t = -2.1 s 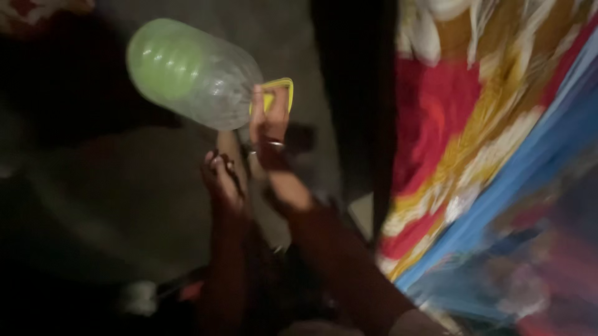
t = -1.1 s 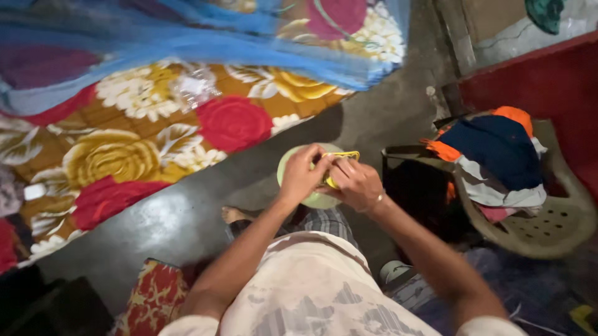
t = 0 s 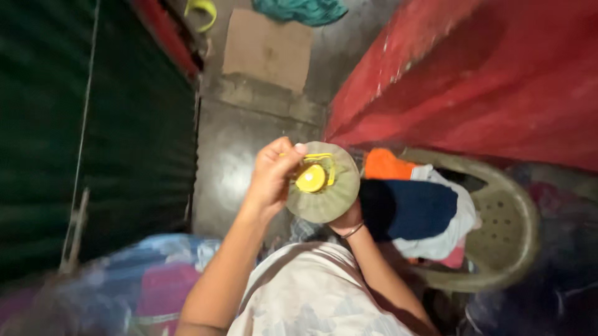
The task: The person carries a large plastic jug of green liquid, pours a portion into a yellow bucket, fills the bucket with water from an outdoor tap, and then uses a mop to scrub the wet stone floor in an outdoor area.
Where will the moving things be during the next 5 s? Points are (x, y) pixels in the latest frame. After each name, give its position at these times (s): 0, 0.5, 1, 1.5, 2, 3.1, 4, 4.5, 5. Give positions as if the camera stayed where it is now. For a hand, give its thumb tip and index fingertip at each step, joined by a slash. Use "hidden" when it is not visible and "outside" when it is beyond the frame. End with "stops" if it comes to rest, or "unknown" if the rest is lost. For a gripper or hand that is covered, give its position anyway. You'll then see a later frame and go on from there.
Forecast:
large clear plastic jug with yellow handle: (323, 183) (280, 13) outside outside outside outside outside outside outside
yellow screw cap: (311, 177) outside outside outside outside outside outside outside outside
left hand: (305, 148)/(289, 164) outside outside outside outside outside outside outside outside
right hand: (313, 187)/(312, 169) (300, 33)/(287, 34) outside outside outside outside outside outside outside

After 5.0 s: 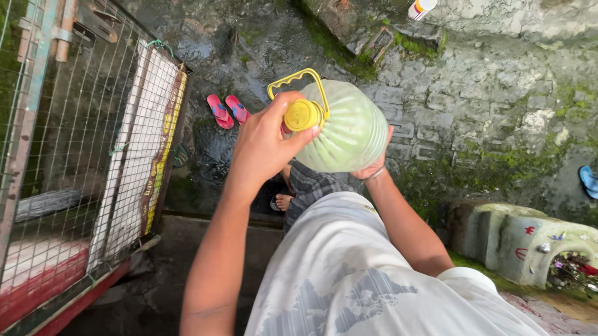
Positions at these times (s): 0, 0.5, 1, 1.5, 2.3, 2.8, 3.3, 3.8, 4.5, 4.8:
large clear plastic jug with yellow handle: (340, 127) (370, 110) (414, 91) (470, 67) (553, 118) outside outside outside outside outside
yellow screw cap: (299, 116) (340, 103) (407, 75) (426, 40) outside outside outside outside outside outside
left hand: (315, 127)/(297, 93) (361, 95)/(337, 92) (419, 67)/(418, 63) (445, 35)/(436, 34) (595, 70)/outside outside outside outside outside outside
right hand: (393, 126)/(350, 114) (410, 101)/(368, 99) unknown

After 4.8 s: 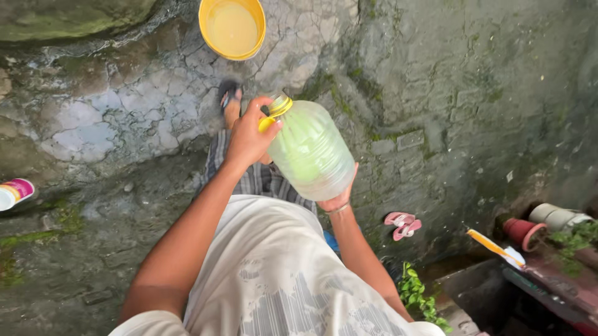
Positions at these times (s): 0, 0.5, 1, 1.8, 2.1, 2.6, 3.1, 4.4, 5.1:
large clear plastic jug with yellow handle: (311, 149) (318, 72) (314, 52) (304, 47) (301, 43) (303, 43) (302, 43) (294, 43) (296, 43)
yellow screw cap: (266, 123) (276, 38) (268, 20) (259, 15) (255, 11) (251, 2) outside outside outside
left hand: (281, 123)/(271, 100) (287, 37)/(274, 17) (279, 18)/(266, 2) (269, 13)/outside (266, 9)/outside (264, 2)/outside outside outside outside
right hand: (357, 163)/(328, 148) (367, 92)/(336, 83) (364, 67)/(333, 62) (355, 60)/(323, 55) (352, 57)/(319, 51) (359, 59)/(326, 57) (360, 65)/(328, 60) (354, 57)/(312, 56) (355, 53)/(315, 53)

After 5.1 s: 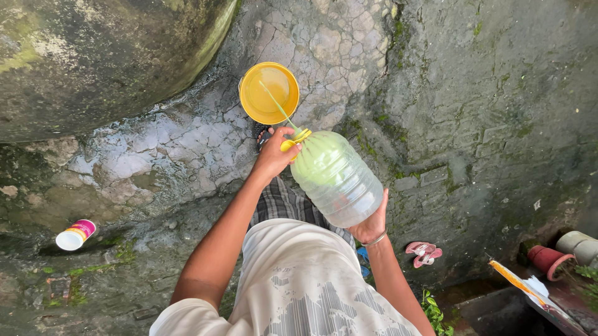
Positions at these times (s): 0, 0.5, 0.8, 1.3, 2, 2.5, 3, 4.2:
large clear plastic jug with yellow handle: (336, 178) (343, 179) (345, 175) (343, 172) (348, 168) (358, 144) (370, 130) (378, 123)
yellow screw cap: (288, 145) (300, 157) (302, 154) (294, 146) (296, 146) (299, 140) (308, 138) (321, 133)
left hand: (300, 146)/(294, 134) (312, 158)/(300, 138) (313, 156)/(301, 137) (305, 147)/(296, 133) (307, 145)/(297, 133) (310, 137)/(299, 128) (319, 132)/(309, 125) (332, 127)/(317, 119)
right hand: (388, 189)/(351, 179) (389, 188)/(359, 176) (390, 183)/(359, 172) (394, 178)/(356, 171) (400, 170)/(363, 164) (412, 128)/(373, 135) (423, 105)/(385, 119) (430, 99)/(393, 113)

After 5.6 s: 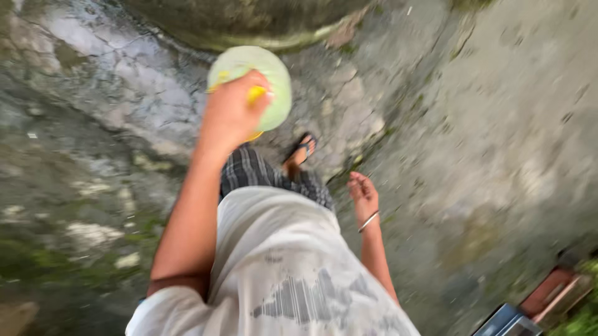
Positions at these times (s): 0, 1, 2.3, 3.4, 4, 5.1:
large clear plastic jug with yellow handle: (250, 88) outside outside outside outside outside
yellow screw cap: (256, 94) outside outside outside outside outside
left hand: (270, 97)/(266, 90) outside outside outside outside outside
right hand: (354, 181)/(351, 176) (381, 44)/(382, 24) outside outside outside outside

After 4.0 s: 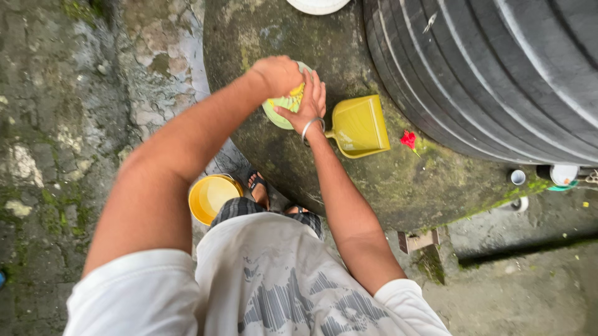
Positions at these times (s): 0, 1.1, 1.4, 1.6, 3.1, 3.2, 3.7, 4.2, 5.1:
large clear plastic jug with yellow handle: (291, 96) (289, 94) (289, 95) (272, 106) (7, 119) (5, 75) outside outside outside
yellow screw cap: (296, 87) (298, 87) (294, 83) (273, 104) (14, 127) (15, 86) outside outside outside
left hand: (289, 90)/(293, 80) (277, 76)/(266, 51) (271, 82)/(276, 87) (250, 87)/(257, 98) (4, 119)/(9, 123) (8, 81)/(15, 85) outside outside outside
right hand: (273, 112)/(305, 71) (282, 110)/(314, 72) (321, 137)/(330, 124) (307, 166)/(310, 153) (132, 158)/(143, 142) (120, 121)/(132, 107) outside outside outside

